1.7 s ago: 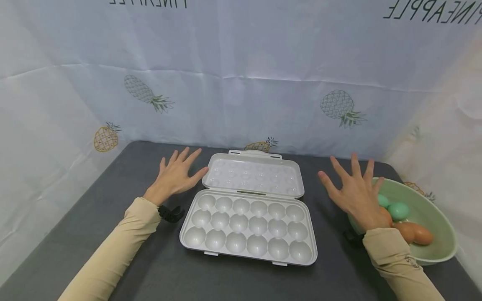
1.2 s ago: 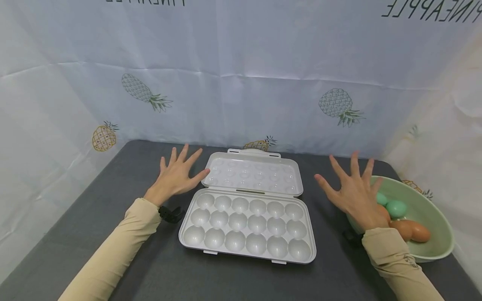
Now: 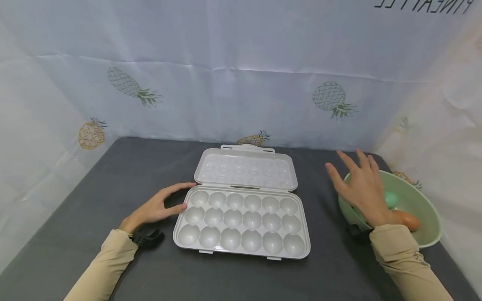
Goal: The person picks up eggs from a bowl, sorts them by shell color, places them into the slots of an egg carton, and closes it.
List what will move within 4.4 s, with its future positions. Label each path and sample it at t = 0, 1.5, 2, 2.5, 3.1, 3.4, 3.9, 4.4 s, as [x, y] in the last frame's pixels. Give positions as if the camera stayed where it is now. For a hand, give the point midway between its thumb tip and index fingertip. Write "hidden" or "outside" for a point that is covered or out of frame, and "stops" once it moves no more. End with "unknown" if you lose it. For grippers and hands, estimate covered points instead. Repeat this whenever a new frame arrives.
green egg: hidden [361, 213] [359, 211] [358, 210] [358, 202] [359, 200] [360, 198] [356, 187]
right hand: [337, 158] [363, 194] [357, 208] [353, 212] [354, 200] [356, 202] [359, 199] [356, 188]

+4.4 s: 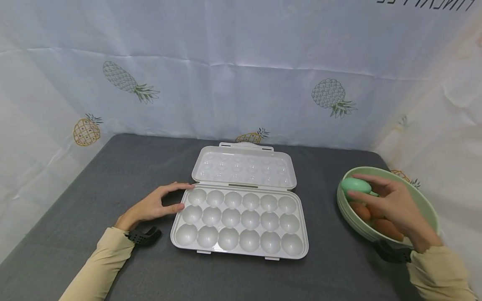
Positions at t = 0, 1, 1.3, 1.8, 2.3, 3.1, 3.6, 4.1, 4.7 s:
green egg: [355, 186] [309, 167] [290, 167] [265, 168] [243, 168] [219, 174] [210, 187] [196, 194] [195, 196]
right hand: [355, 187] [307, 168] [286, 167] [260, 169] [236, 170] [212, 175] [204, 188] [190, 196] [188, 197]

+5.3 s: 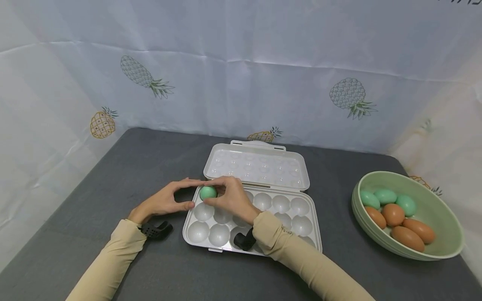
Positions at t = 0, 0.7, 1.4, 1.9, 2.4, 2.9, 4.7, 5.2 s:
right hand: [201, 194] [206, 182] [237, 170] [272, 164] [306, 165] [350, 170] [370, 197] [364, 200]

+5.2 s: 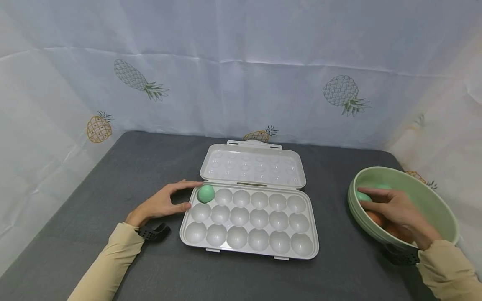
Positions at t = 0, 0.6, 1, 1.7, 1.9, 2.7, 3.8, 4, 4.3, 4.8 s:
green egg: [363, 197] [364, 193] [368, 189] [368, 184] [363, 181] [318, 166] [263, 169] [254, 170] [240, 173] [222, 175]
right hand: [359, 197] [362, 191] [367, 188] [369, 182] [363, 179] [315, 165] [259, 170] [248, 171] [232, 173] [213, 175]

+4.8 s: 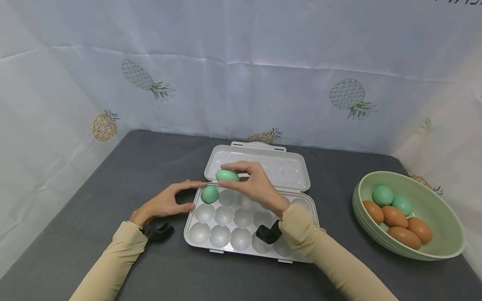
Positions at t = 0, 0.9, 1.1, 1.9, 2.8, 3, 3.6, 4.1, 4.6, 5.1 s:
green egg: [227, 176] [225, 194] [226, 196] stops
right hand: [219, 176] [219, 193] [219, 197] [221, 198] [250, 166] [265, 161] [324, 154] [350, 158] [394, 172] [410, 184]

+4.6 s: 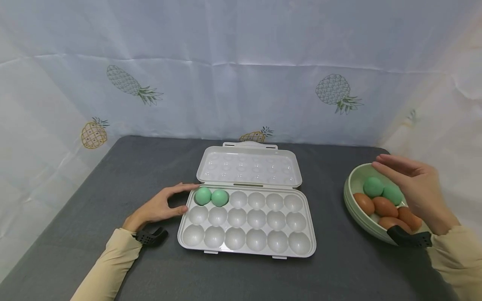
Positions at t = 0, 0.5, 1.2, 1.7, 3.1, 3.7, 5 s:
green egg: [392, 195] [392, 195] [383, 194] [378, 193] [373, 180] [367, 173] [318, 165]
right hand: [380, 164] [397, 175] unknown

